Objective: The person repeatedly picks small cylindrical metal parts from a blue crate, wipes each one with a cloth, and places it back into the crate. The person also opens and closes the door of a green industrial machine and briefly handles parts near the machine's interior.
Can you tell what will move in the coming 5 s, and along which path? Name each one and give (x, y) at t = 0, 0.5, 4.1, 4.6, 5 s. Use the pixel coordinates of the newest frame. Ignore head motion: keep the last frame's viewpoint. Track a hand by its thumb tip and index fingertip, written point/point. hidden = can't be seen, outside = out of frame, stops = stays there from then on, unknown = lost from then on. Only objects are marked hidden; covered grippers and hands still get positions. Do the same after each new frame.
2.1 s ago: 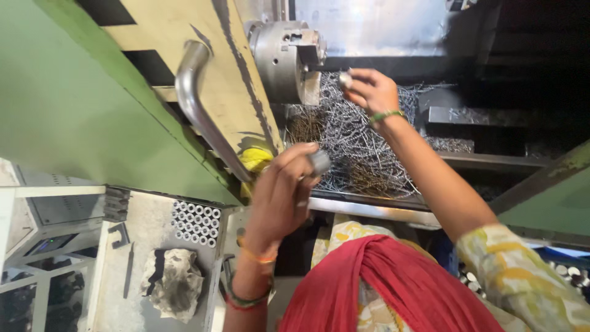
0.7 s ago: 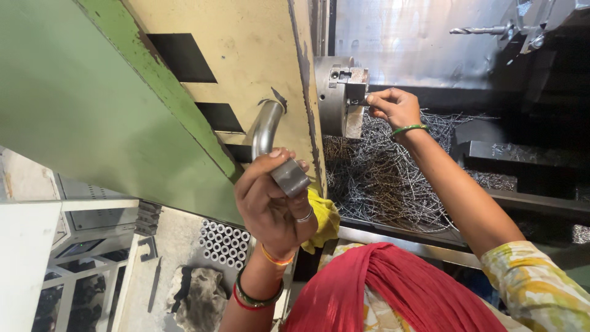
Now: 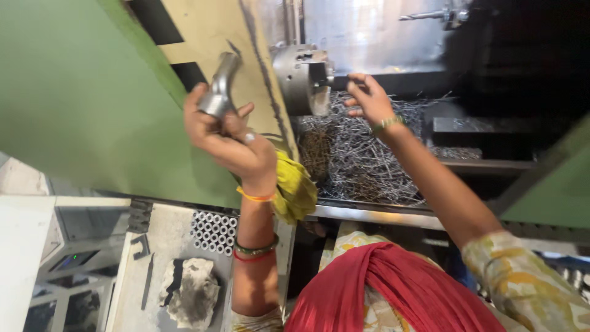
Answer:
stained white cloth with black stripe: (190, 292) (190, 292) (190, 292) (190, 292) (185, 255)
tan sliding machine door with steel handle: (217, 69) (201, 90) (313, 81) stops
bored metal bushing: (214, 105) hidden (184, 225) (178, 206) (178, 206)
left hand: (228, 117)/(202, 102) (196, 123)/(192, 116) (194, 214)/(188, 207) (189, 260)/(163, 273) (177, 262)/(178, 251)
right hand: (349, 88)/(349, 79) outside unknown

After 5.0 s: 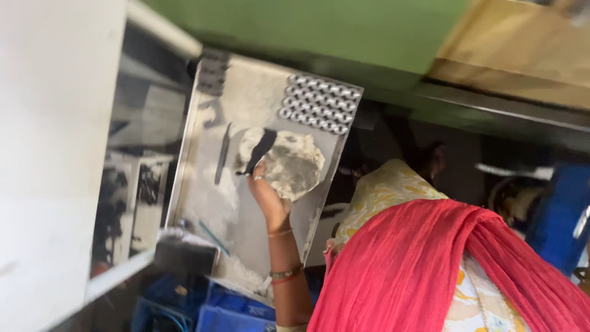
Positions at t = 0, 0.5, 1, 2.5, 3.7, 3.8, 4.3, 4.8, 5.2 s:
stained white cloth with black stripe: (281, 161) outside outside outside outside outside outside outside outside
left hand: (263, 166)/(262, 157) (357, 89)/(373, 72) outside outside outside outside outside outside outside

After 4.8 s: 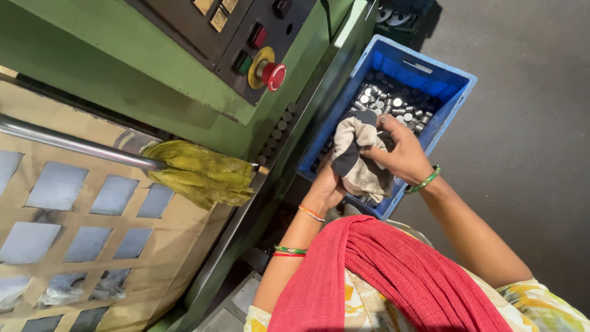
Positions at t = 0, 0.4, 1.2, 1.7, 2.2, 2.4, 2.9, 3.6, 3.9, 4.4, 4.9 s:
stained white cloth with black stripe: (360, 154) (359, 153) (353, 155) (352, 159) (346, 164) (339, 155) (332, 153) (326, 158) (328, 159) (336, 158) (344, 161)
small solid metal cylinder: hidden hidden hidden hidden (347, 146) (343, 147) (344, 150) (342, 153) (347, 156) (357, 156) (366, 162)
left hand: (347, 150)/(355, 142) (346, 154)/(348, 141) (341, 154)/(347, 145) (342, 155)/(351, 149) (327, 157)/(349, 152) (317, 158)/(340, 149) (315, 160)/(330, 152) (324, 162)/(325, 157) (327, 165)/(325, 158) (335, 165)/(331, 151) (340, 171)/(344, 160)
right hand: (364, 151)/(366, 130) (360, 139)/(362, 120) (352, 139)/(354, 121) (350, 137)/(355, 128) (368, 127)/(370, 113) (363, 152)/(368, 133) (351, 169)/(356, 137) (350, 161)/(349, 141) (351, 169)/(347, 148) (365, 164)/(362, 145) (360, 170)/(360, 154)

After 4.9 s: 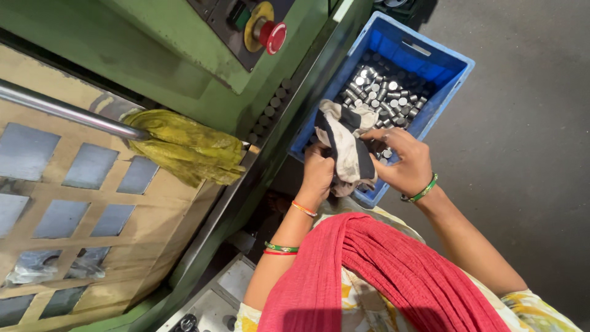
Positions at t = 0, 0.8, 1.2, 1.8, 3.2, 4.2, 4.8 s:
stained white cloth with black stripe: (345, 145) (287, 170) (229, 226) (223, 247) (319, 161) (328, 144) (345, 120)
small solid metal cylinder: (372, 146) (341, 108) (275, 125) (257, 130) hidden hidden hidden
left hand: (340, 155)/(345, 144) (279, 178)/(282, 170) (211, 248)/(216, 230) (205, 270)/(212, 259) (295, 150)/(309, 145) (305, 134)/(319, 128) (331, 135)/(337, 131)
right hand: (364, 153)/(366, 136) (329, 115)/(332, 100) (274, 132)/(265, 117) (260, 140)/(255, 118) (397, 100)/(400, 94) (383, 98)/(384, 86) (374, 121)/(370, 99)

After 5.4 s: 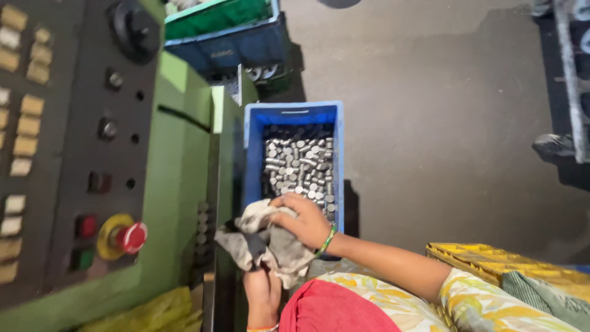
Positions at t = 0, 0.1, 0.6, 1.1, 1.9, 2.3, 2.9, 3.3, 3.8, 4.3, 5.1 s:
stained white cloth with black stripe: (265, 240) (268, 243) (264, 243) (263, 247) (264, 246) (264, 245) (258, 265) (252, 262) (258, 260) (258, 259) (266, 255)
small solid metal cylinder: hidden hidden hidden hidden (272, 241) (265, 273) (270, 278) (274, 279) (274, 255) (270, 279) (275, 248)
left hand: (257, 250)/(262, 243) (260, 251)/(265, 241) (270, 251)/(269, 239) (274, 257)/(267, 245) (262, 259)/(265, 247) (268, 263)/(267, 252) (258, 269)/(264, 263) (264, 274)/(258, 263) (271, 271)/(262, 259) (268, 271)/(266, 264) (261, 268)/(264, 255)
right hand: (275, 220)/(274, 212) (277, 220)/(274, 213) (278, 241)/(278, 228) (266, 252)/(266, 239) (273, 228)/(271, 210) (275, 279)/(261, 265) (278, 281)/(270, 261) (282, 287)/(268, 272) (284, 261)/(275, 244) (280, 285)/(266, 266) (275, 247)/(273, 233)

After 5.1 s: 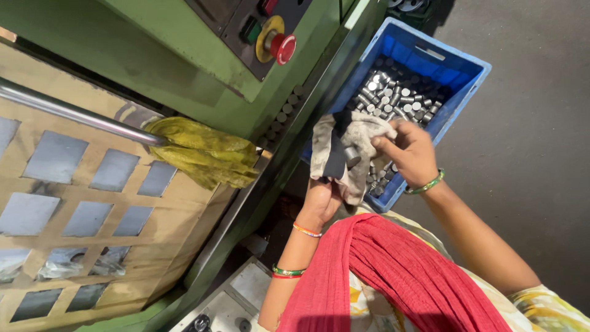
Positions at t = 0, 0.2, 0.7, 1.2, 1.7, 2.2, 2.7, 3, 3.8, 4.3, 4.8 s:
stained white cloth with black stripe: (348, 152) (349, 144) (351, 153) (346, 156) (337, 148) (307, 162) (217, 251) (218, 284) (225, 231) (294, 173) (296, 190)
small solid metal cylinder: (351, 156) (351, 152) (362, 160) (355, 152) (351, 150) (345, 147) (288, 129) (270, 126) hidden hidden hidden
left hand: (328, 164)/(337, 156) (336, 165)/(339, 156) (344, 165)/(347, 156) (334, 163)/(339, 156) (333, 167)/(336, 157) (295, 175)/(290, 167) (201, 280)/(203, 259) (198, 307)/(200, 286) (196, 245)/(205, 223) (261, 181)/(270, 170) (274, 203)/(269, 197)
right hand: (374, 142)/(375, 134) (373, 158)/(373, 147) (368, 148)/(373, 138) (381, 140)/(381, 129) (348, 171)/(347, 153) (354, 150)/(347, 144) (289, 137)/(285, 124) (275, 132)/(269, 118) (353, 151)/(355, 139) (375, 131)/(378, 127) (393, 91)/(396, 82)

